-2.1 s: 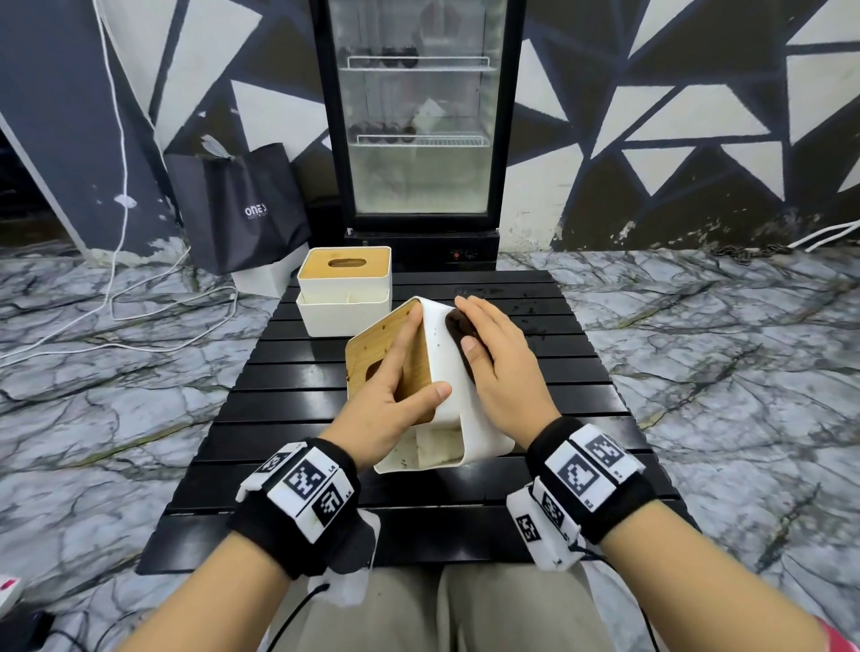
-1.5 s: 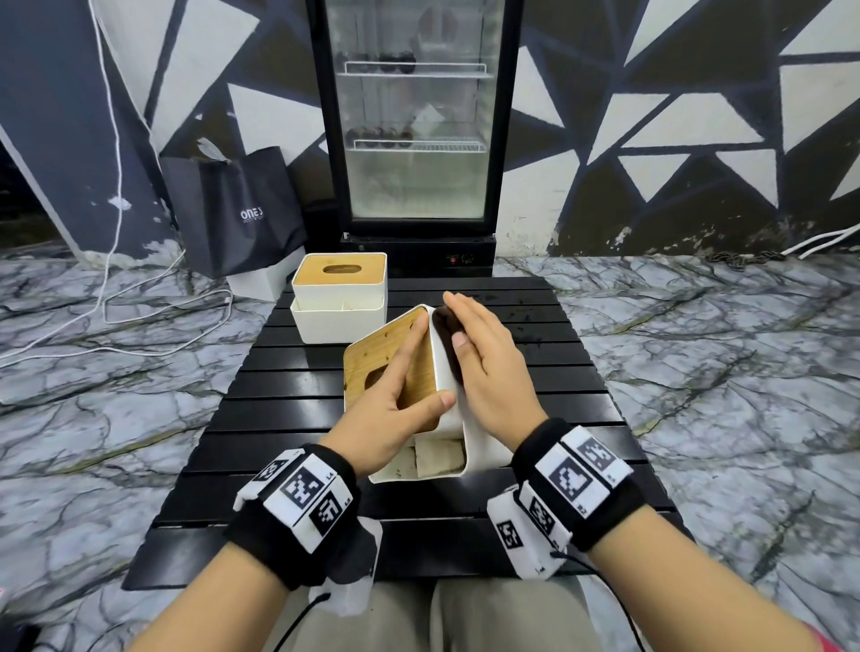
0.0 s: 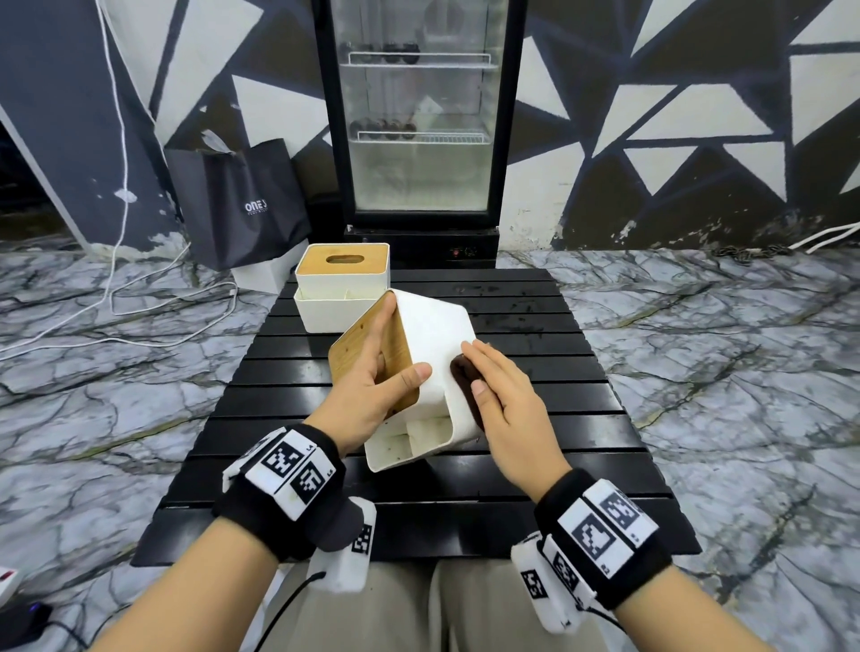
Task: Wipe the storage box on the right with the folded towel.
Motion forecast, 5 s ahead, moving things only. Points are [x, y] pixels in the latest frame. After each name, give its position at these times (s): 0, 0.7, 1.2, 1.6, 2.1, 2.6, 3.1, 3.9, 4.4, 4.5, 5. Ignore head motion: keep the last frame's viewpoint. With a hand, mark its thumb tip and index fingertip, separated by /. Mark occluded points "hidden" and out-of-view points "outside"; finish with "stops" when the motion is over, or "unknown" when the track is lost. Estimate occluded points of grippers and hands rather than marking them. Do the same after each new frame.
white storage box with wooden lid: [410, 379] [409, 378] [414, 379] [420, 387] [422, 409] [419, 397] [414, 375] [415, 370] stops
dark brown folded towel: [466, 380] [442, 354] [435, 340] [437, 317] [484, 351] [481, 395] [479, 383] [433, 374] [430, 377] [434, 380] [440, 364]
left hand: [429, 365]/[392, 293] [438, 371]/[400, 291] [436, 381]/[405, 295] [432, 398]/[406, 305] [411, 445]/[393, 319] [422, 375]/[390, 322] [444, 395]/[402, 319] [442, 387]/[407, 313] [429, 390]/[399, 313] stops
right hand: [476, 380]/[461, 343] [454, 361]/[442, 317] [446, 350]/[434, 306] [448, 316]/[429, 288] [489, 337]/[468, 304] [488, 388]/[467, 356] [486, 379]/[475, 353] [442, 380]/[425, 346] [440, 388]/[420, 354] [443, 391]/[423, 357] [446, 370]/[428, 339]

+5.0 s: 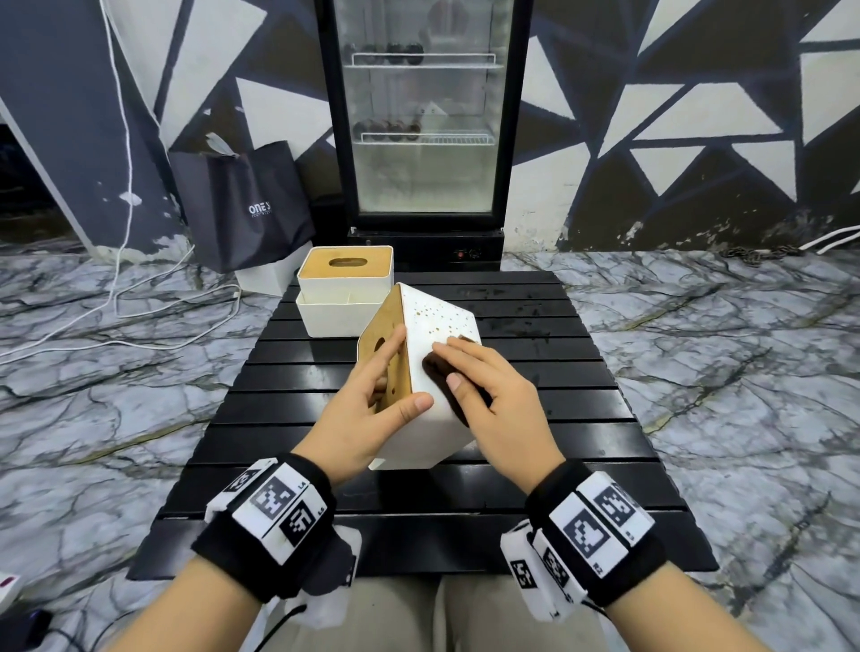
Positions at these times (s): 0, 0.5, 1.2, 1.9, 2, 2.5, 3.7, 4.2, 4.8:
dark brown folded towel: [445, 372] [433, 376] [428, 380] [440, 373] [435, 359] [440, 342] [454, 326] [437, 391] [434, 375]
left hand: [429, 399]/[406, 321] [433, 402]/[409, 322] [409, 382]/[387, 312] [430, 400]/[395, 316] [425, 400]/[395, 316] [441, 405]/[411, 319] [428, 395]/[394, 320] [421, 395]/[399, 320] [428, 394]/[403, 315]
right hand: [451, 378]/[433, 346] [445, 382]/[426, 347] [441, 393]/[421, 355] [449, 379]/[433, 343] [449, 366]/[432, 330] [452, 350]/[439, 311] [466, 335]/[459, 293] [447, 413]/[435, 358] [443, 389]/[432, 342]

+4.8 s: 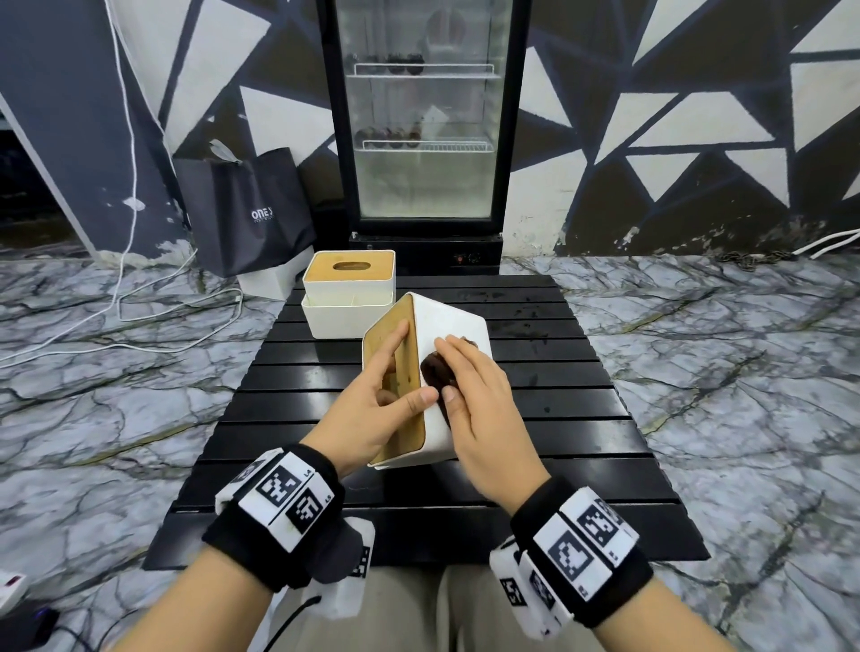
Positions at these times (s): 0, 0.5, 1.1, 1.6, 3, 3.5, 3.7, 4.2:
white storage box with wooden lid: [425, 380] [432, 382] [429, 383] [430, 381] [418, 387] [415, 409] [416, 416] [423, 406]
dark brown folded towel: [438, 371] [437, 362] [440, 325] [455, 334] [431, 349] [437, 360] [433, 365] [439, 377]
left hand: [432, 390]/[408, 315] [448, 419]/[419, 319] [445, 426]/[419, 320] [446, 411]/[411, 314] [442, 431]/[402, 321] [425, 383]/[383, 306] [422, 396]/[399, 310] [432, 398]/[402, 324]
right hand: [446, 385]/[436, 340] [446, 377]/[437, 332] [448, 335]/[440, 292] [463, 347]/[457, 305] [442, 359]/[432, 312] [450, 371]/[441, 323] [446, 376]/[437, 327] [455, 384]/[436, 344]

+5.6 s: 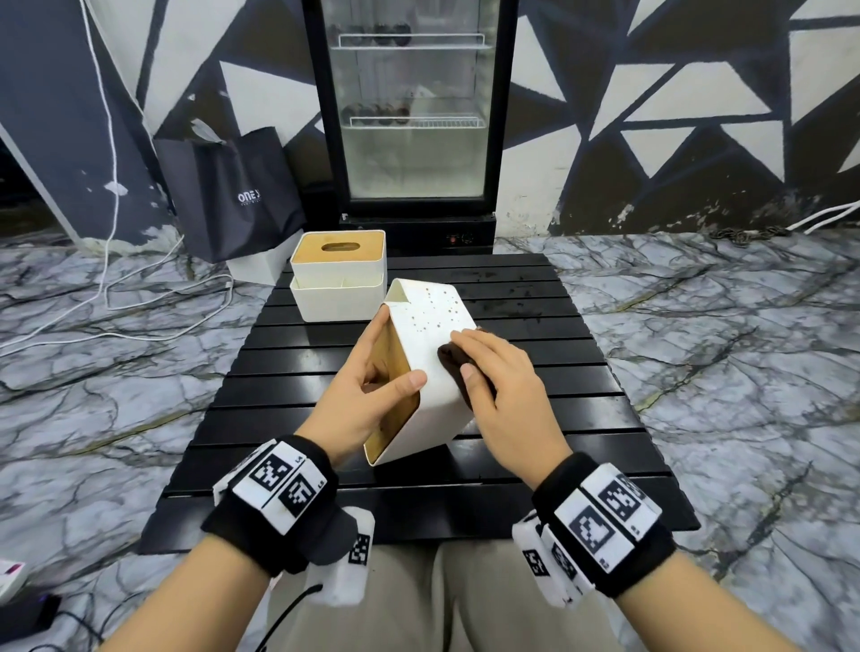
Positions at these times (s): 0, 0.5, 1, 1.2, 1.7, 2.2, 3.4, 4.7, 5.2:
white storage box with wooden lid: [422, 370] [419, 370] [421, 368] [423, 369] [430, 361] [431, 359] [438, 357] [456, 354] [457, 355]
dark brown folded towel: [456, 363] [446, 363] [453, 363] [446, 351] [461, 334] [448, 317] [450, 360] [456, 349] [475, 308]
left hand: [427, 374]/[389, 305] [427, 370]/[389, 300] [432, 380]/[393, 302] [438, 382]/[403, 300] [453, 388]/[422, 299] [451, 388]/[424, 297] [454, 372]/[420, 290] [450, 375]/[439, 293] [452, 380]/[440, 292]
right hand: [468, 365]/[452, 334] [455, 367]/[438, 335] [464, 365]/[448, 336] [459, 355]/[443, 324] [474, 340]/[459, 309] [460, 321]/[446, 292] [463, 373]/[444, 335] [467, 359]/[451, 322] [488, 308]/[467, 280]

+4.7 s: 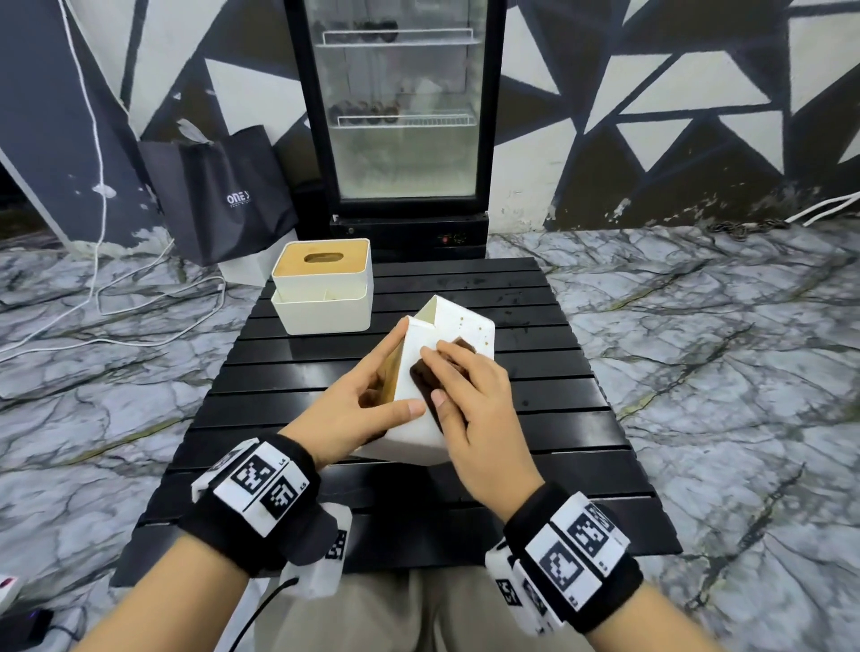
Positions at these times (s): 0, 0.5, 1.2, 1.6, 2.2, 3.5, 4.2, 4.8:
white storage box with wooden lid: [429, 383] [429, 386] [424, 383] [428, 385] [422, 382] [420, 389] [387, 419] [449, 421]
dark brown folded towel: [429, 378] [450, 332] [447, 314] [454, 333] [418, 385] [442, 319] [413, 360] [512, 340]
left hand: [422, 407]/[412, 319] [421, 415]/[412, 319] [414, 410]/[400, 319] [424, 410]/[410, 316] [427, 407]/[405, 318] [408, 423]/[401, 323] [422, 443]/[377, 321] [408, 468]/[390, 373]
right hand: [440, 389]/[424, 349] [463, 332]/[442, 302] [457, 314]/[441, 283] [466, 343]/[453, 306] [431, 399]/[414, 358] [455, 320]/[434, 291] [425, 349]/[397, 321] [520, 333]/[497, 310]

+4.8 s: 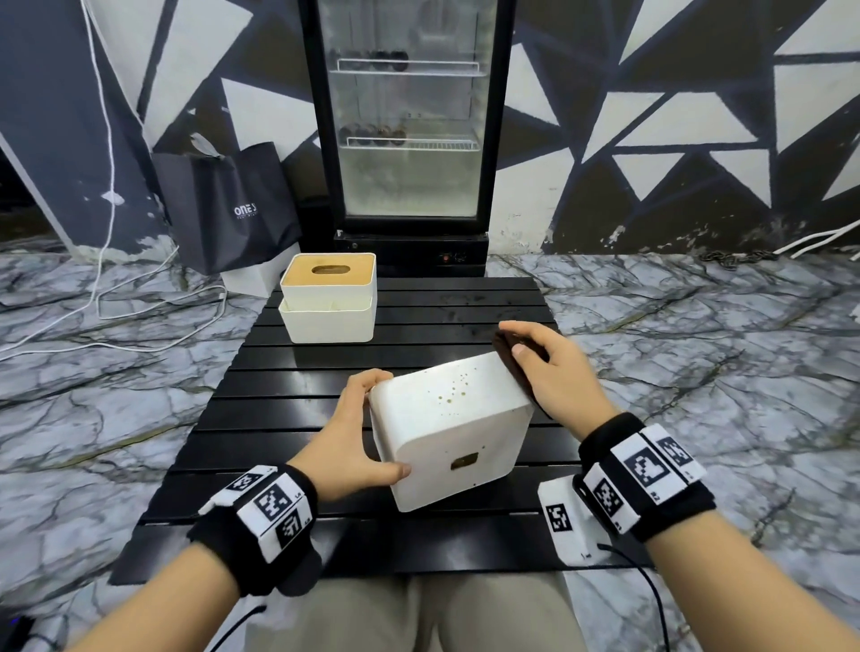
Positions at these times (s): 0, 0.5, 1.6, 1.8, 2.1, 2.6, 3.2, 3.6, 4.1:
dark brown folded towel: [513, 352] [504, 374] [511, 384] [504, 370] [516, 387] [477, 383] [486, 376] [448, 380] [440, 385]
left hand: [412, 471]/[397, 380] [436, 445]/[426, 378] [439, 444]/[429, 377] [442, 444]/[430, 376] [439, 444]/[427, 376] [440, 442]/[429, 376] [438, 442]/[427, 375] [443, 439]/[428, 372] [443, 436]/[423, 372]
right hand: [521, 346]/[500, 323] [506, 376]/[492, 346] [512, 383]/[496, 352] [508, 369]/[489, 342] [519, 389]/[501, 357] [486, 390]/[464, 365] [494, 376]/[472, 354] [458, 387]/[438, 364] [453, 394]/[428, 370]

